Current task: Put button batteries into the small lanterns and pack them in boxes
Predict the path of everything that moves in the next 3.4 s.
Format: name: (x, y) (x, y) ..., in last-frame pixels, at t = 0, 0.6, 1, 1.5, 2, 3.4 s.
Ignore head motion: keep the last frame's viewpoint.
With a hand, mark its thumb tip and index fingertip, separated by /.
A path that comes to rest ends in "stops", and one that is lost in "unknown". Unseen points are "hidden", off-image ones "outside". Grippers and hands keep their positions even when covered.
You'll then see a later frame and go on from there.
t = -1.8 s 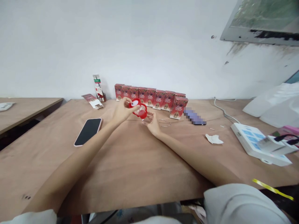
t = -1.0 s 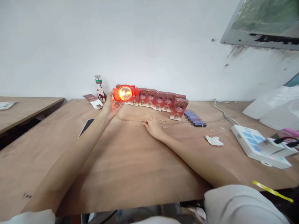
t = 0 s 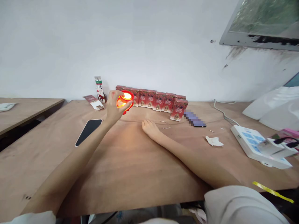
small red lantern: (125, 100) (127, 103) (135, 109) (138, 112) (138, 115) (141, 114)
left hand: (133, 102)/(124, 97) (134, 108)/(126, 101) (140, 119)/(133, 107) (141, 120)/(137, 110) (140, 121)/(140, 110) (144, 120)/(145, 108)
right hand: (146, 126)/(143, 127) (145, 123)/(143, 123) (145, 108)/(141, 109) (145, 111)/(142, 112) (143, 112)/(141, 111) (145, 110)/(144, 113)

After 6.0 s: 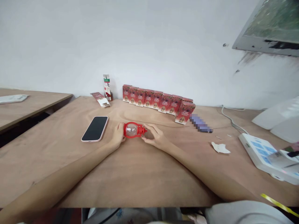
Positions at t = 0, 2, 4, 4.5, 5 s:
small red lantern: (134, 130) (135, 131) (163, 117) stops
red printed lantern box: (100, 100) (100, 100) (100, 100) (101, 102) (109, 108)
right hand: (143, 137)/(143, 125) (143, 139)/(144, 130) (121, 113)/(120, 112) (109, 112)/(107, 113) unknown

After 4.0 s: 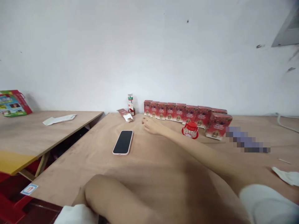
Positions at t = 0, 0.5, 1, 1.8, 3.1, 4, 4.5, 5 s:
red printed lantern box: (125, 115) (127, 115) (135, 122) (161, 144) stops
right hand: (145, 126)/(144, 124) (133, 125)/(132, 126) unknown

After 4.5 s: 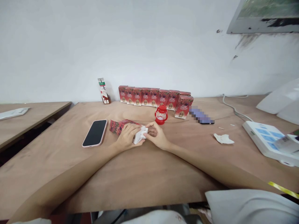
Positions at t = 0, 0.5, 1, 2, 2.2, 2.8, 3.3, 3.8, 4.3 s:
small red lantern: (161, 114) (161, 114) (161, 114) (161, 116) (159, 114) (142, 106) (139, 113) (141, 122) hidden
red printed lantern box: (130, 131) (130, 130) (133, 129) (137, 125) (137, 126) (141, 130) stops
left hand: (144, 139)/(143, 130) (144, 138)/(146, 128) (146, 145)/(146, 133) (139, 131)/(125, 110) (140, 133)/(131, 109) (143, 133)/(133, 115) (142, 136)/(130, 118) (143, 136)/(127, 115) (142, 138)/(138, 121)
right hand: (143, 135)/(147, 129) (143, 134)/(146, 127) (143, 139)/(141, 126) (159, 118)/(161, 108) (157, 115)/(162, 103) (145, 101)/(152, 90) (138, 120)/(142, 108) (147, 107)/(142, 111) (141, 123)/(135, 117)

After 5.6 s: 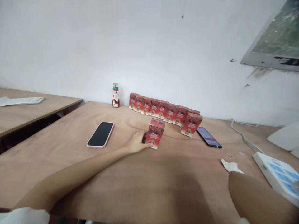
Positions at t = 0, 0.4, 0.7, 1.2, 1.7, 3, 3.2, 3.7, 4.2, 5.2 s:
red printed lantern box: (155, 134) (156, 129) (157, 127) (157, 127) (157, 127) (157, 127) (157, 127) (157, 127) (157, 127) (164, 111)
row of four red boxes: (144, 105) (144, 105) (144, 105) (143, 105) (137, 109) (135, 113) stops
row of four red boxes: (177, 114) (177, 114) (177, 114) (177, 114) (177, 114) (175, 112) (173, 112) (151, 108) (133, 104) (142, 104)
red printed lantern box: (191, 124) (191, 124) (191, 124) (191, 124) (191, 124) (191, 124) (191, 124) (191, 124) (191, 124) (176, 123)
left hand: (154, 145)/(150, 134) (151, 144)/(151, 129) (141, 126)/(141, 115) (136, 101)/(138, 91) (132, 108)/(131, 99) (165, 109)/(171, 98) (169, 111)/(174, 103) (146, 106)/(146, 100) (129, 105)/(127, 101) (166, 111)/(171, 102)

